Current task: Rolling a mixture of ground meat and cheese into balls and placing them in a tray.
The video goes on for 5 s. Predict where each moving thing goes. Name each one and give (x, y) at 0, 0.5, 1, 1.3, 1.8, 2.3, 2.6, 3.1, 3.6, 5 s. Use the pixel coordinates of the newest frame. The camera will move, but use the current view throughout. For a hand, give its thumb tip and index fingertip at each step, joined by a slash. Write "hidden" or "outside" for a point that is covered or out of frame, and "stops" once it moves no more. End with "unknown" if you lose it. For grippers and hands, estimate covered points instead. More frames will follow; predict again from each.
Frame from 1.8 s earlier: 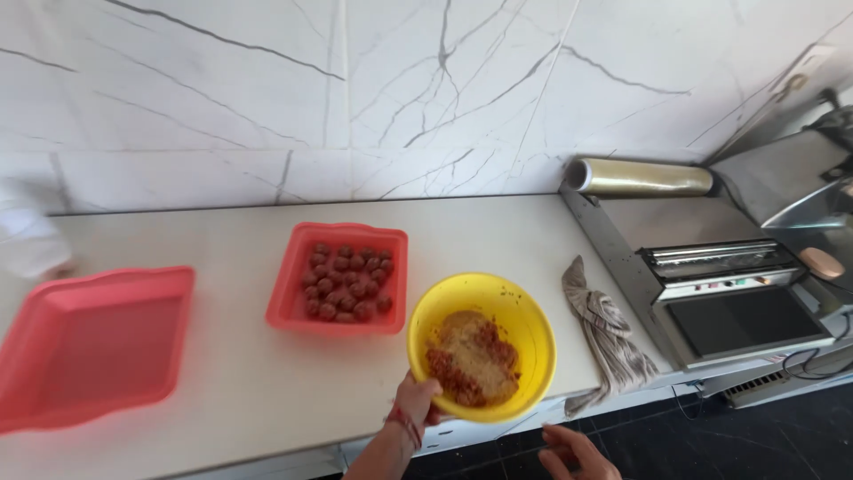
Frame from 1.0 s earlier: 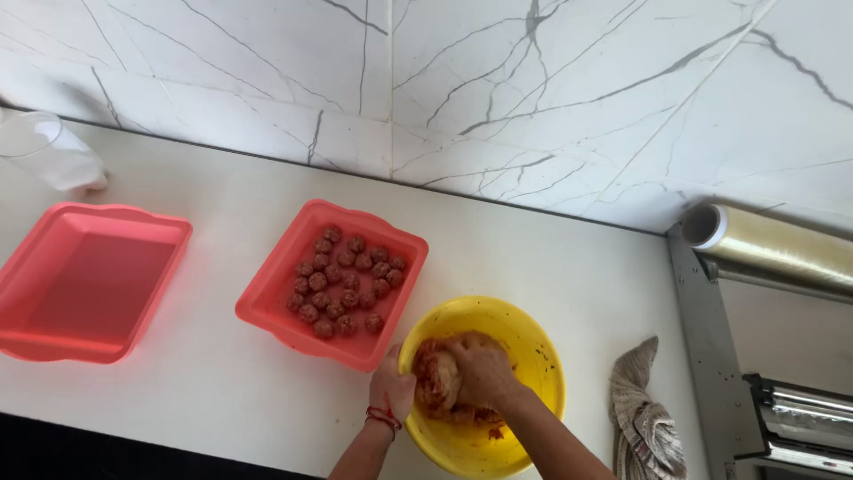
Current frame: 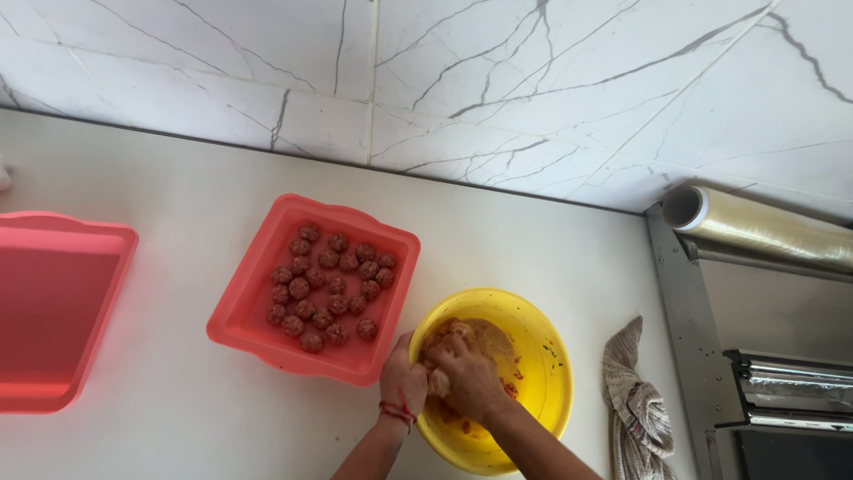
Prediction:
yellow plastic bowl: (489, 381) (494, 384) (497, 392) (496, 387) (503, 391) (501, 385) (502, 384) (503, 380) stops
ground meat mixture: (461, 369) (482, 373) (478, 360) (478, 371) (475, 360) (481, 371) (480, 364) (482, 358) (495, 348) (478, 367)
left hand: (416, 366)/(422, 332) (420, 365)/(427, 334) (429, 359)/(432, 336) (423, 366)/(431, 336) (424, 365)/(433, 337) (424, 364)/(434, 332) (427, 361)/(435, 332) (428, 362)/(434, 329) (428, 356)/(432, 330) (430, 344)/(435, 322)
right hand: (436, 389)/(427, 354) (504, 441)/(471, 358) (484, 356)/(483, 318) (500, 443)/(479, 378) (472, 373)/(468, 342) (463, 432)/(448, 367) (455, 380)/(456, 360) (475, 376)/(477, 315) (499, 367)/(503, 316) (499, 377)/(476, 335)

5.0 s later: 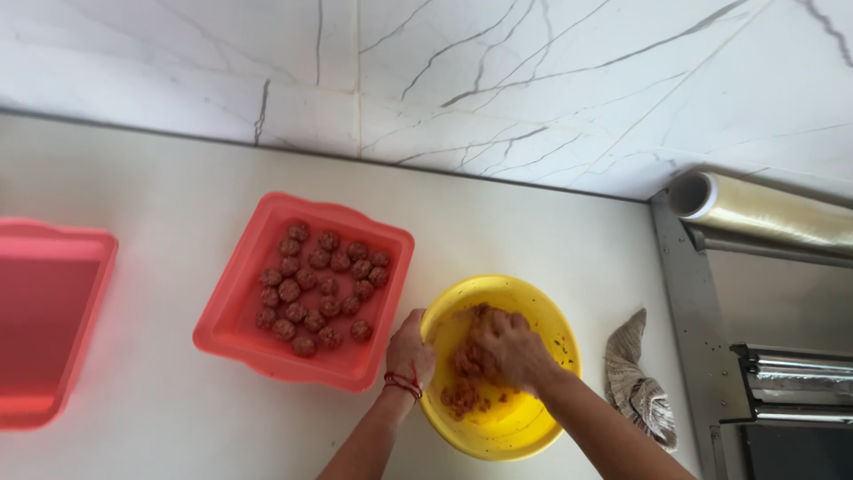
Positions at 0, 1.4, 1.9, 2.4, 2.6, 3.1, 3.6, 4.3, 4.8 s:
ground meat mixture: (476, 360) (496, 359) (481, 361) (482, 369) (499, 374) (484, 376) (507, 392) stops
meatball: hidden hidden hidden hidden hidden hidden hidden (518, 315) (492, 337)
left hand: (427, 339)/(431, 316) (427, 337)/(427, 314) (427, 331)/(429, 311) (426, 333)/(429, 310) (428, 335)/(429, 309) (435, 337)/(438, 317) (430, 339)/(424, 318) (431, 321)/(415, 284) (480, 333)/(483, 327)
right hand: (497, 369)/(474, 328) (527, 402)/(503, 328) (505, 374)/(507, 341) (465, 341)/(464, 320) (503, 336)/(504, 312) (465, 361)/(467, 351) (509, 323)/(505, 319) (503, 330)/(517, 306) (481, 346)/(492, 321)

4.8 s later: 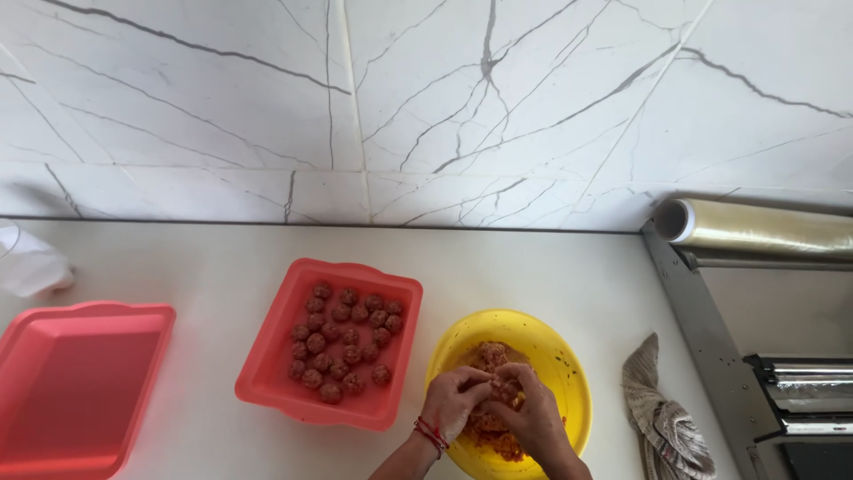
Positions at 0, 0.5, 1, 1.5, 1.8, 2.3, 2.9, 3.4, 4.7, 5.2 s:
meatball: (501, 388) (519, 386) (472, 384) (471, 380) (537, 374) (459, 389) (481, 388) (471, 392) (443, 385) (369, 336)
left hand: (490, 384)/(492, 379) (477, 374)/(487, 375) (449, 339)/(469, 374) (434, 336)/(484, 355) (432, 344)/(457, 354) (444, 339)/(469, 363) (459, 334)/(511, 341) (475, 346)/(516, 339) (423, 350)/(443, 359) (332, 332)/(345, 324)
right hand: (492, 398)/(500, 372) (519, 390)/(520, 377) (521, 388)/(529, 367) (484, 373)/(482, 361) (553, 343)/(529, 377) (521, 363)/(503, 348) (487, 380)/(489, 337) (473, 386)/(477, 342) (497, 329)/(490, 302) (583, 369)/(583, 359)

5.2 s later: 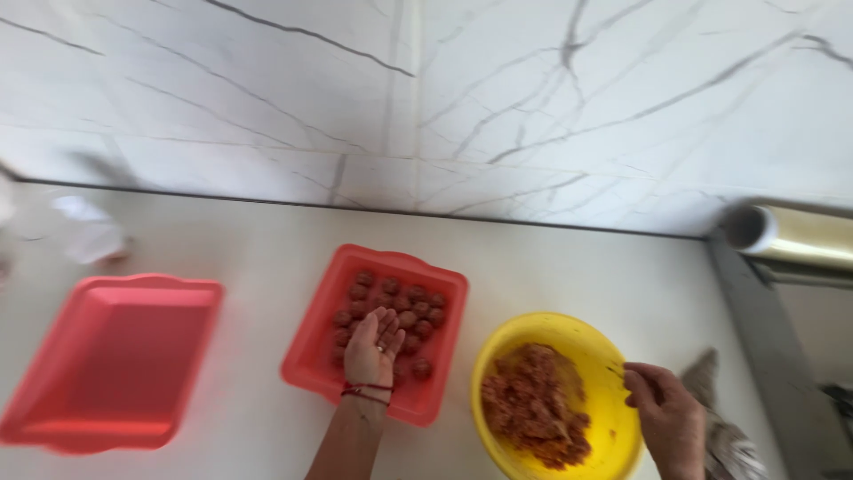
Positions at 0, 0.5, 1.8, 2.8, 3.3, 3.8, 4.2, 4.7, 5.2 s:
meatball: hidden hidden (547, 414) (516, 398) (563, 407) (555, 405) (530, 399) (516, 398) (584, 406)
left hand: (370, 315)/(383, 308) (496, 376)/(504, 380) (539, 389)/(545, 402) (489, 351)/(502, 386) (507, 377)/(517, 393) (500, 359)/(522, 389) (514, 349)/(550, 362) (503, 355)/(514, 378) (497, 361)/(521, 389)
right hand: (624, 376)/(624, 366) (529, 451)/(527, 409) (540, 424)/(547, 403) (581, 402)/(582, 396) (549, 396)/(541, 388) (584, 369)/(556, 394) (542, 386)/(538, 368) (573, 391)/(560, 380) (588, 376)/(568, 401)

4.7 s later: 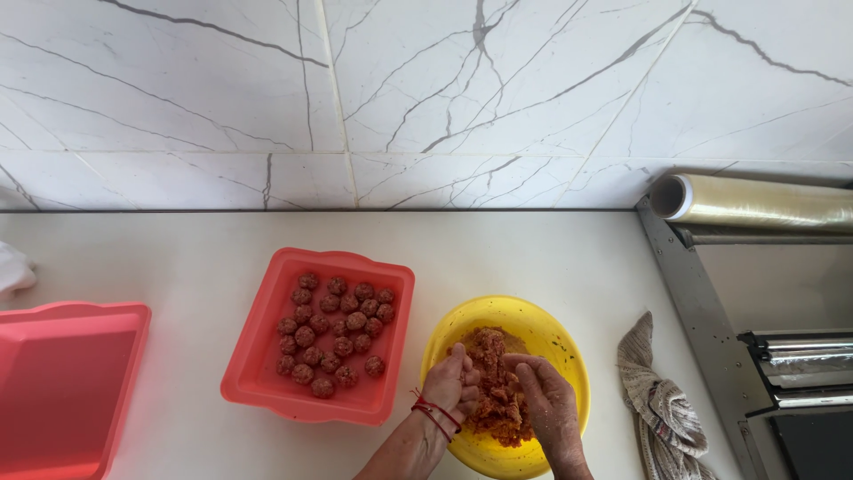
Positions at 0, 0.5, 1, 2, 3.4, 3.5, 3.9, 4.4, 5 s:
meatball: (468, 383) (531, 379) (469, 383) (463, 393) (358, 402) stops
small portion of ground meat: hidden hidden hidden hidden hidden hidden hidden (497, 381) (480, 397)
left hand: (455, 343)/(467, 364) (446, 349)/(476, 373) (442, 345)/(479, 339) (456, 351)/(500, 350) (329, 359)/(334, 358) (358, 360)/(365, 360) (436, 371)/(442, 372) (478, 352)/(504, 351) (484, 378)/(484, 386)
right hand: (521, 366)/(509, 359) (536, 350)/(521, 377) (482, 361)/(473, 328) (483, 359)/(486, 318) (542, 348)/(544, 341) (527, 347)/(532, 338) (486, 358)/(493, 343) (484, 391)/(485, 373) (487, 404)/(491, 394)

